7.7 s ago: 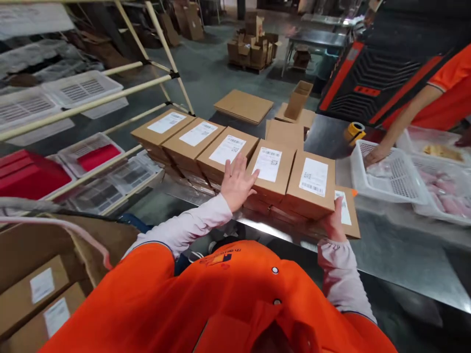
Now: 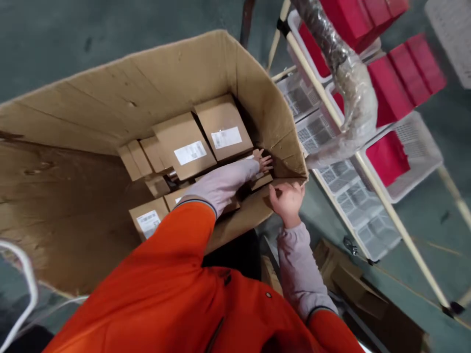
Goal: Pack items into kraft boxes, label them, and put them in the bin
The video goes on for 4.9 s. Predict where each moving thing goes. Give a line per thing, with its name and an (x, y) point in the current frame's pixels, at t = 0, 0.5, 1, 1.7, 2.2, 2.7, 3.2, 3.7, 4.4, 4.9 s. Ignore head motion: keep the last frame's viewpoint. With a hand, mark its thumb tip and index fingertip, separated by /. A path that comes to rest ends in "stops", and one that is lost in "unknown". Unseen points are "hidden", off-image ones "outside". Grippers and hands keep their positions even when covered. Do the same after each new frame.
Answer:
kraft box with shipping label: (261, 175) (250, 179) (243, 177) stops
strip of shipping labels: hidden hidden hidden (236, 332) outside outside outside outside outside outside
left hand: (265, 171)/(272, 170) (253, 171)/(252, 173) (240, 191)/(240, 183) (230, 313)/(241, 310) outside outside outside outside outside outside
right hand: (271, 186)/(272, 192) (267, 189)/(266, 196) (280, 210)/(278, 202) (198, 346)/(196, 348) outside outside outside outside outside outside

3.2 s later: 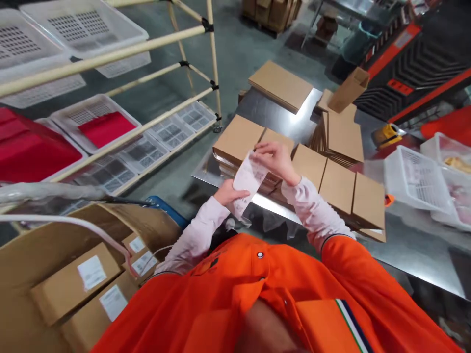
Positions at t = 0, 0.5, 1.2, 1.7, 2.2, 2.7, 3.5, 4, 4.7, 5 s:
strip of shipping labels: (247, 184) (218, 180) (252, 175) (263, 185) (248, 199) (270, 188) (284, 189) (269, 202) (317, 213) (323, 212)
white shipping label: hidden (239, 146) (240, 136) stops
left hand: (250, 195)/(246, 189) (220, 191)/(223, 186) (245, 193)/(246, 184) (272, 170)/(262, 176) (249, 212)/(250, 208) (268, 200)/(263, 193) (297, 200)/(291, 193) (273, 213)/(267, 204) (324, 204)/(310, 202) (337, 205)/(320, 201)
right hand: (248, 152)/(251, 155) (239, 132)/(246, 116) (248, 174)/(244, 172) (267, 166)/(268, 170) (267, 138)/(281, 126) (267, 191)/(260, 181) (298, 153)/(299, 154) (278, 193)/(272, 172) (314, 209)/(311, 202) (331, 188)/(328, 187)

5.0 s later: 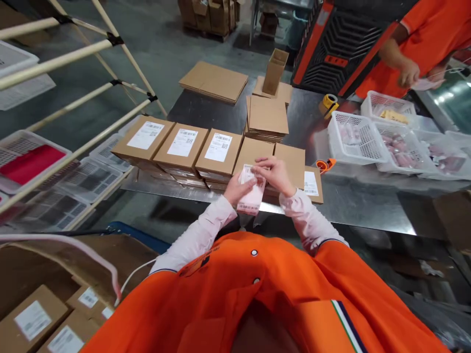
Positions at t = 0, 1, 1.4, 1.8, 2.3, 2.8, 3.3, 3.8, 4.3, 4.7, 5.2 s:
strip of shipping labels: (251, 190) (264, 187) (279, 199) (278, 199) (282, 199) (270, 202) (268, 227) (264, 227) (265, 216) stops
white shipping label: (249, 176) (254, 156) stops
white shipping label: hidden hidden hidden (279, 191) (285, 164) (289, 162) stops
left hand: (258, 180)/(250, 181) (259, 211)/(256, 202) (282, 191)/(276, 192) (279, 187)/(269, 195) (288, 209)/(284, 207) (268, 220)/(269, 214) (273, 223)/(271, 219) (266, 217)/(261, 222) (256, 225)/(250, 221) (246, 187)/(245, 159) (245, 192)/(250, 164)
right hand: (251, 165)/(252, 165) (262, 193)/(256, 189) (281, 187)/(280, 188) (278, 187)/(280, 188) (286, 151)/(290, 144) (271, 198)/(262, 187) (265, 223)/(266, 224) (264, 213)/(264, 222) (283, 217)/(286, 224) (291, 204)/(302, 187) (300, 183)/(307, 170)

